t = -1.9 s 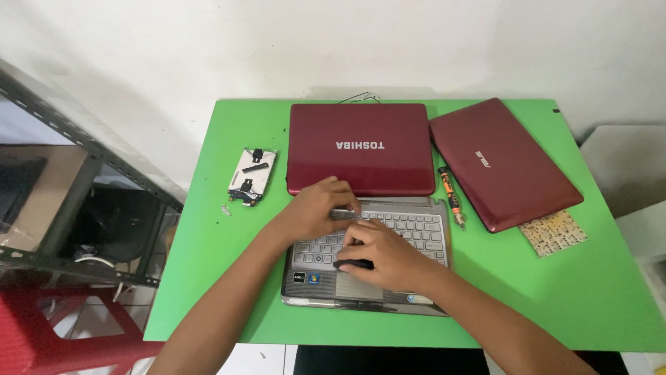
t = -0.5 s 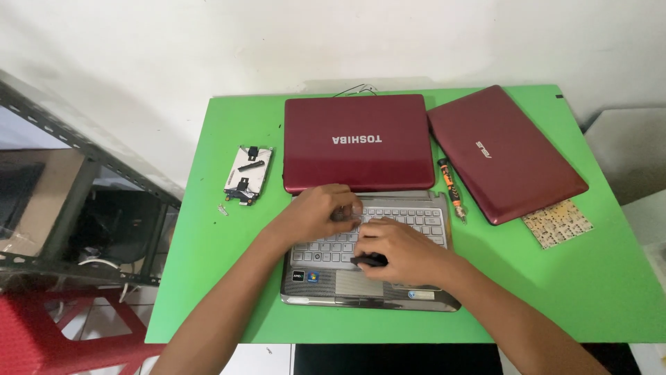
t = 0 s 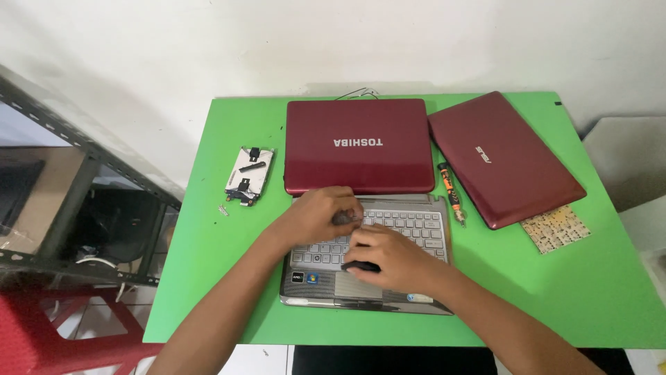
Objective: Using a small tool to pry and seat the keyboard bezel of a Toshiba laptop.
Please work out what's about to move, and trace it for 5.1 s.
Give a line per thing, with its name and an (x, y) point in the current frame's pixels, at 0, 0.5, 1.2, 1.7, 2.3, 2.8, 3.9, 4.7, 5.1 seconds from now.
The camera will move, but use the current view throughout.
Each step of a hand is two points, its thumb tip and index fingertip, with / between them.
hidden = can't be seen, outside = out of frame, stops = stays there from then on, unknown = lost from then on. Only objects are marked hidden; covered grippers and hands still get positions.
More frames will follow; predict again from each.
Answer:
small black pry tool: (362, 267) (376, 262) (351, 269) (367, 263) (398, 264) (348, 268) (318, 238) (316, 245) (323, 244)
left hand: (358, 229)/(352, 220) (356, 229)/(351, 221) (356, 229)/(351, 219) (358, 229)/(352, 220) (357, 230)/(353, 221) (359, 223)/(356, 221) (345, 216)/(350, 213) (350, 223)/(351, 218) (349, 222)/(350, 216)
right hand: (349, 268)/(351, 267) (366, 268)/(367, 263) (337, 272)/(339, 267) (356, 266)/(358, 265) (398, 276)/(400, 267) (334, 273)/(334, 267) (311, 245)/(310, 242) (292, 258)/(294, 257) (296, 254)/(301, 253)

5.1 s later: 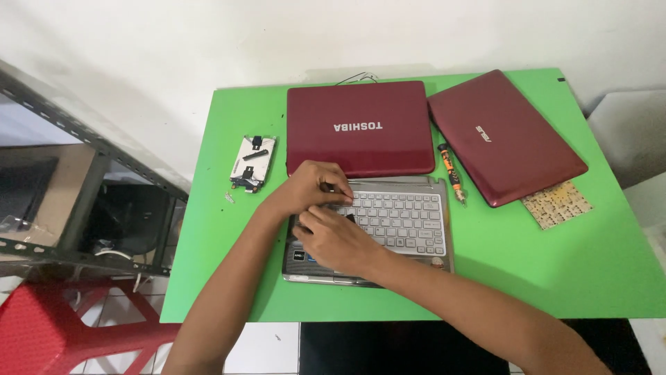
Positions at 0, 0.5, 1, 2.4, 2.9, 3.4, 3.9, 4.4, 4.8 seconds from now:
small black pry tool: (326, 225) (329, 225) (331, 222) (333, 226) (340, 226) (347, 229) (332, 230) (333, 232) (335, 218)
right hand: (300, 235)/(305, 234) (303, 235)/(304, 232) (304, 234)/(310, 235) (319, 230)/(323, 231) (327, 233)/(330, 233) (335, 236)/(340, 236) (325, 231)/(329, 232) (323, 239)/(325, 236) (324, 223)/(327, 222)

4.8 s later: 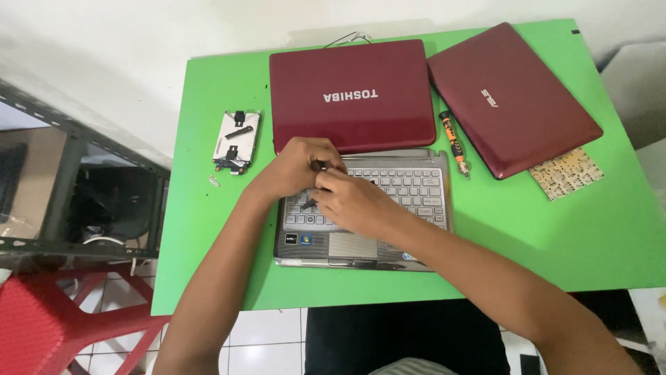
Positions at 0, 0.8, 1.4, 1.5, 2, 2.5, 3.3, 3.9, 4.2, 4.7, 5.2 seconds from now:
small black pry tool: (331, 197) (330, 204) (335, 214) (353, 215) (360, 227) (367, 239) (317, 230) (325, 227) (323, 220) (312, 238) (326, 222)
left hand: (338, 177)/(341, 173) (341, 180)/(342, 172) (340, 178)/(343, 171) (341, 179)/(345, 171) (354, 197)/(355, 165) (357, 196)/(356, 163) (376, 196)/(365, 161) (366, 191)/(366, 169) (364, 191)/(365, 167) stops
right hand: (319, 203)/(322, 201) (314, 211)/(316, 208) (332, 217)/(332, 210) (350, 220)/(346, 213) (351, 229)/(346, 224) (359, 245)/(358, 236) (287, 238)/(297, 242) (309, 235)/(311, 231) (292, 234)/(299, 231) (288, 248)/(299, 253) (300, 233)/(304, 232)

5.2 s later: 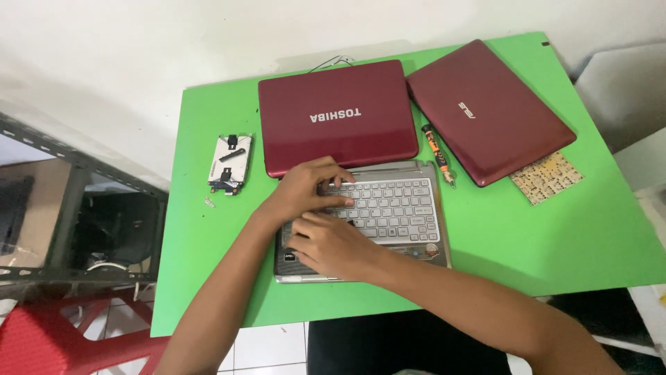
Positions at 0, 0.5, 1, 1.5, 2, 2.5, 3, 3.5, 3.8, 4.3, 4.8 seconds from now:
small black pry tool: (319, 237) (318, 242) (316, 252) (316, 256) (317, 258) (329, 243) (331, 246) (320, 270) (342, 270) (344, 266) (357, 259)
right hand: (295, 250)/(299, 248) (297, 259)/(301, 254) (305, 259)/(311, 250) (303, 267)/(307, 261) (305, 268)/(306, 260) (310, 252)/(315, 246) (315, 252)/(314, 249) (312, 271)/(312, 267) (332, 278)/(330, 270) (333, 278)/(330, 266) (348, 259)/(345, 253)

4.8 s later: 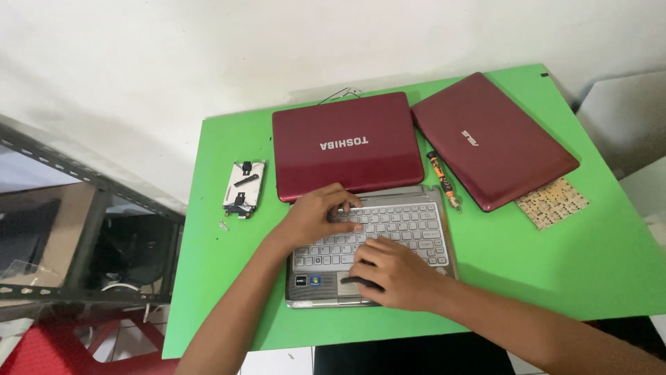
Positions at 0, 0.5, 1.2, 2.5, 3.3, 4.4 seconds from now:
small black pry tool: (364, 282) (371, 295) (388, 279) (387, 282) (405, 286) (412, 265)
right hand: (355, 282)/(353, 276) (360, 298)/(357, 294) (377, 280)/(378, 277) (380, 286)/(379, 281) (397, 299)/(399, 291) (402, 274)/(404, 270)

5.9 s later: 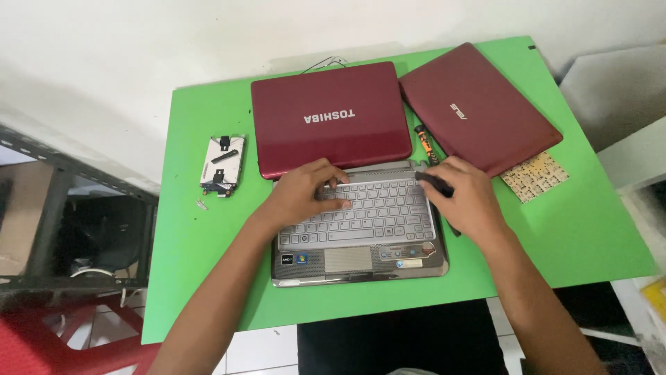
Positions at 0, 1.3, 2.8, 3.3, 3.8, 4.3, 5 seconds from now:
small black pry tool: (440, 187) (447, 212) (442, 195) (425, 165) (442, 168) (429, 163) (429, 153)
right hand: (423, 187)/(424, 177) (433, 207)/(434, 198) (427, 193)/(427, 185) (419, 164)/(420, 157) (428, 167)/(427, 159) (422, 169)/(418, 163) (425, 159)/(420, 152)

